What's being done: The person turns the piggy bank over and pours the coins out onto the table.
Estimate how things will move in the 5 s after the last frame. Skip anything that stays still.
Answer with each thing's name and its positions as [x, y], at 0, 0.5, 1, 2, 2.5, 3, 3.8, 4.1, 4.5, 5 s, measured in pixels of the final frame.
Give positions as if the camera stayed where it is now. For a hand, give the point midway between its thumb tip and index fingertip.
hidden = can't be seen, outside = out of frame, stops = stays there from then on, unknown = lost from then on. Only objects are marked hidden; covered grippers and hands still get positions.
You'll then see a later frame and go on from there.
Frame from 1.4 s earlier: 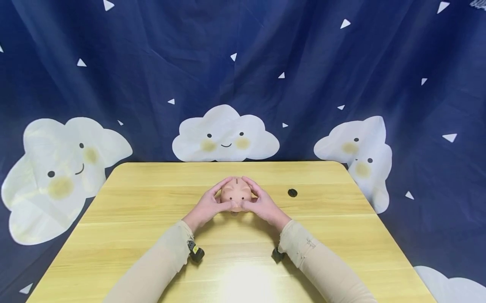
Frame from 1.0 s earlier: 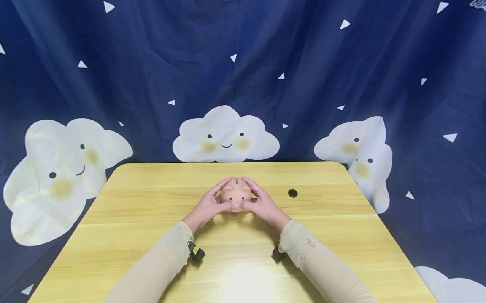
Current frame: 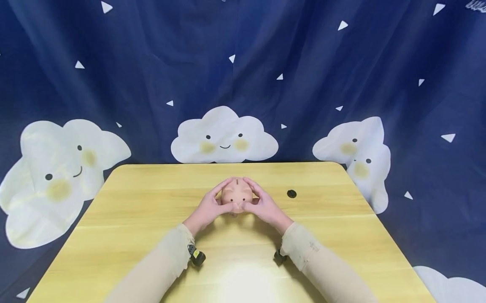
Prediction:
pink piggy bank: [237, 195] [235, 195] [236, 182] [236, 193] [237, 175] [238, 195] [237, 195] [237, 194] [242, 168] [237, 195]
left hand: [234, 190] [231, 191] [232, 181] [230, 189] [232, 175] [233, 190] [232, 191] [232, 190] [236, 169] [233, 191]
right hand: [241, 190] [239, 191] [241, 181] [239, 189] [241, 175] [241, 189] [239, 190] [240, 190] [246, 168] [241, 191]

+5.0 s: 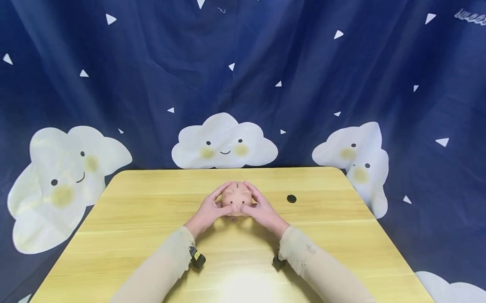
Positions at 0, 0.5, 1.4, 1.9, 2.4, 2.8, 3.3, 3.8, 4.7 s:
pink piggy bank: [237, 199] [236, 199] [238, 199] [236, 200] [239, 173] [237, 198] [236, 196] stops
left hand: [232, 195] [231, 195] [233, 194] [231, 196] [234, 174] [232, 196] [231, 192] stops
right hand: [241, 195] [239, 194] [241, 193] [239, 195] [242, 174] [240, 195] [239, 191] stops

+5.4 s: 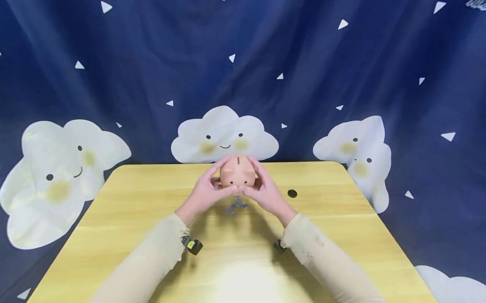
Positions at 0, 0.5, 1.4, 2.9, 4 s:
pink piggy bank: [238, 174] [238, 193] [237, 184] [234, 191] [239, 174]
left hand: [231, 173] [232, 189] [231, 181] [228, 188] unknown
right hand: [242, 172] [241, 188] [242, 181] [239, 187] [243, 175]

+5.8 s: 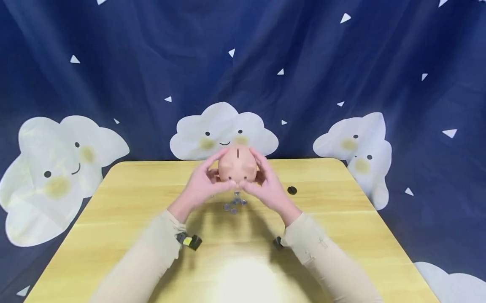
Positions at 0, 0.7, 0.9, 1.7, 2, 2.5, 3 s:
pink piggy bank: [238, 167] [236, 180] [236, 180] [237, 180] [237, 192] [236, 175] [235, 164]

